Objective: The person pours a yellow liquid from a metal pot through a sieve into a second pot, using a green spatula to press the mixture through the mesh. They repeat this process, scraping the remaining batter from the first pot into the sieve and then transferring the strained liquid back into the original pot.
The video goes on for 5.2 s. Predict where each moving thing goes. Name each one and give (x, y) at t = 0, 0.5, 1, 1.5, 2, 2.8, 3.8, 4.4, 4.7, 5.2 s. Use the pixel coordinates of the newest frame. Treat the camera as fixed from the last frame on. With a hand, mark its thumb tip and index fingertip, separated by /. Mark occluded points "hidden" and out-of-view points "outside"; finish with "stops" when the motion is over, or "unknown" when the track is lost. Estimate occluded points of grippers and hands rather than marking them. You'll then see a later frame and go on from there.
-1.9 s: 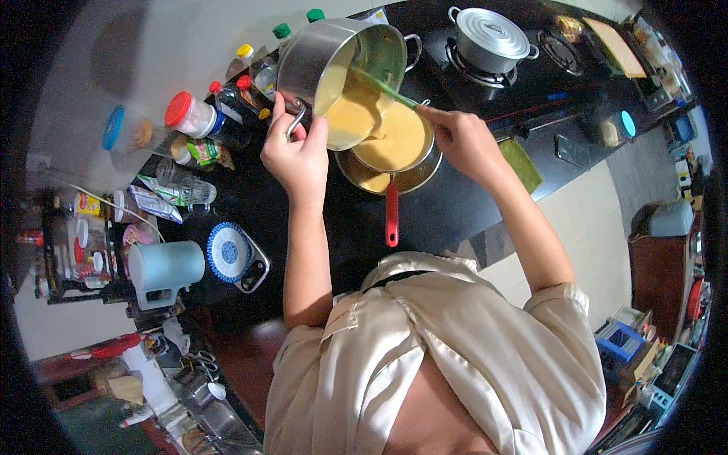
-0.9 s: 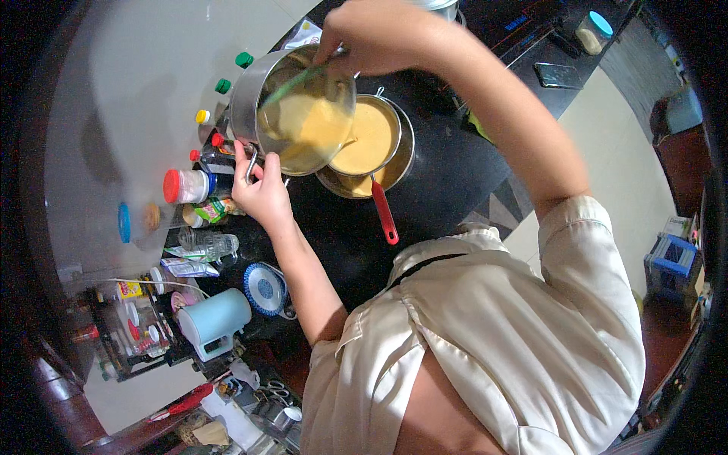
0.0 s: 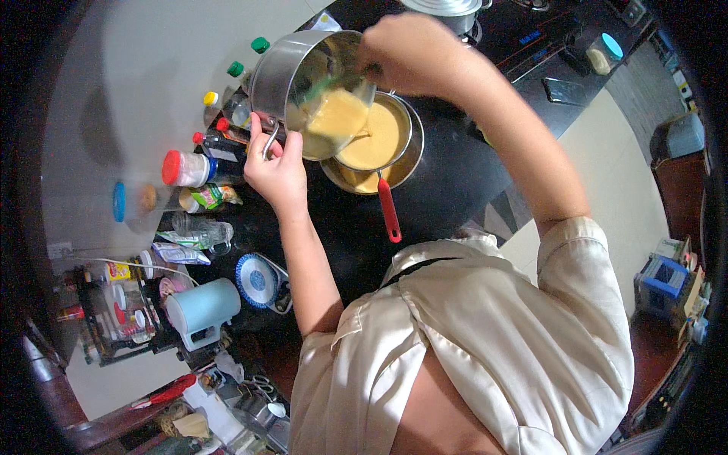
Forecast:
green spatula: (330, 83) (349, 93) (360, 107) (369, 114) (357, 61) (343, 99) (328, 121) (343, 146) (347, 141) (344, 161)
left hand: (289, 136)/(279, 157) (294, 130)/(282, 152) (292, 143)/(279, 164) (291, 147)/(284, 160) (282, 147)/(267, 163) (294, 144)/(282, 167) (288, 138)/(275, 162) (293, 131)/(276, 162) (298, 134)/(281, 162) (306, 133)/(291, 160)
right hand: (377, 68)/(373, 62) (395, 74)/(387, 68) (406, 114)/(407, 110) (406, 128)/(406, 128) (392, 73)/(383, 63) (395, 96)/(399, 95) (368, 111)/(369, 104) (377, 152)/(367, 150) (391, 164)/(384, 157) (387, 177)/(380, 167)

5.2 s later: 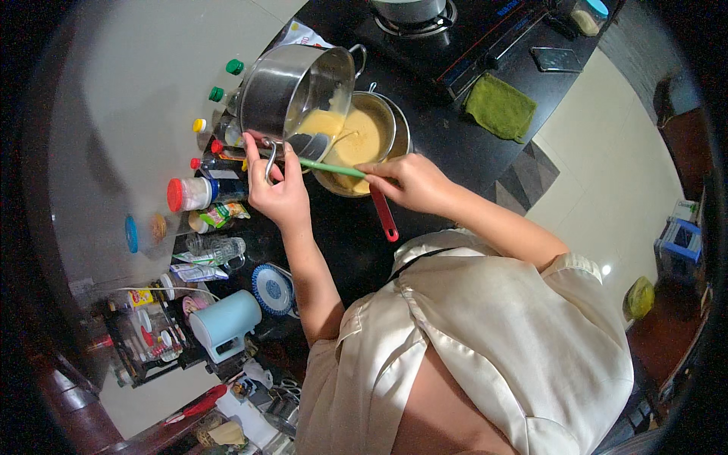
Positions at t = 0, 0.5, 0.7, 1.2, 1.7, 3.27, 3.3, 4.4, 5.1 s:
stainless steel pot with two handles: (297, 105) (292, 120) (293, 119) (282, 120) (289, 117) (284, 115) (279, 116) (284, 105) (290, 85)
green spatula: (330, 167) (355, 68) (353, 111) (353, 127) (359, 86) (370, 125) (375, 127) (382, 121) (365, 137)
left hand: (287, 147)/(277, 175) (284, 162)/(276, 181) (286, 162)/(278, 181) (279, 166)/(269, 177) (285, 166)/(278, 180) (270, 159)/(258, 160) (265, 158)/(254, 160) (268, 148)/(266, 167) (276, 132)/(264, 134)
right hand: (375, 177)/(368, 168) (402, 88)/(387, 72) (399, 121)/(389, 109) (407, 135)/(398, 126) (397, 107)/(391, 98) (418, 117)/(410, 111) (425, 118)/(416, 111) (427, 119)/(422, 114) (417, 125)/(412, 129)

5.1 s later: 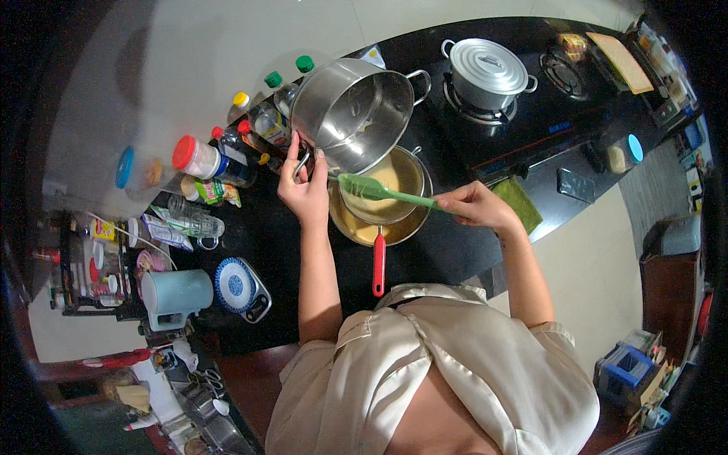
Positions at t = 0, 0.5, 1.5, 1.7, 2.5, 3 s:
stainless steel pot with two handles: (353, 115) (306, 124) (327, 139) (337, 126) (334, 146) (339, 143)
green spatula: (392, 195) (422, 186) hidden hidden (341, 136) (339, 109)
left hand: (318, 152)/(306, 148) (269, 163)/(266, 188) (278, 174)/(275, 182) (279, 174)/(275, 176) (278, 170)/(268, 190) (274, 169)/(267, 182)
right hand: (443, 206)/(436, 206) (459, 195)/(456, 201) (356, 107)/(353, 100) (297, 154)/(298, 148) (381, 123)/(361, 117) (378, 97)/(362, 94)

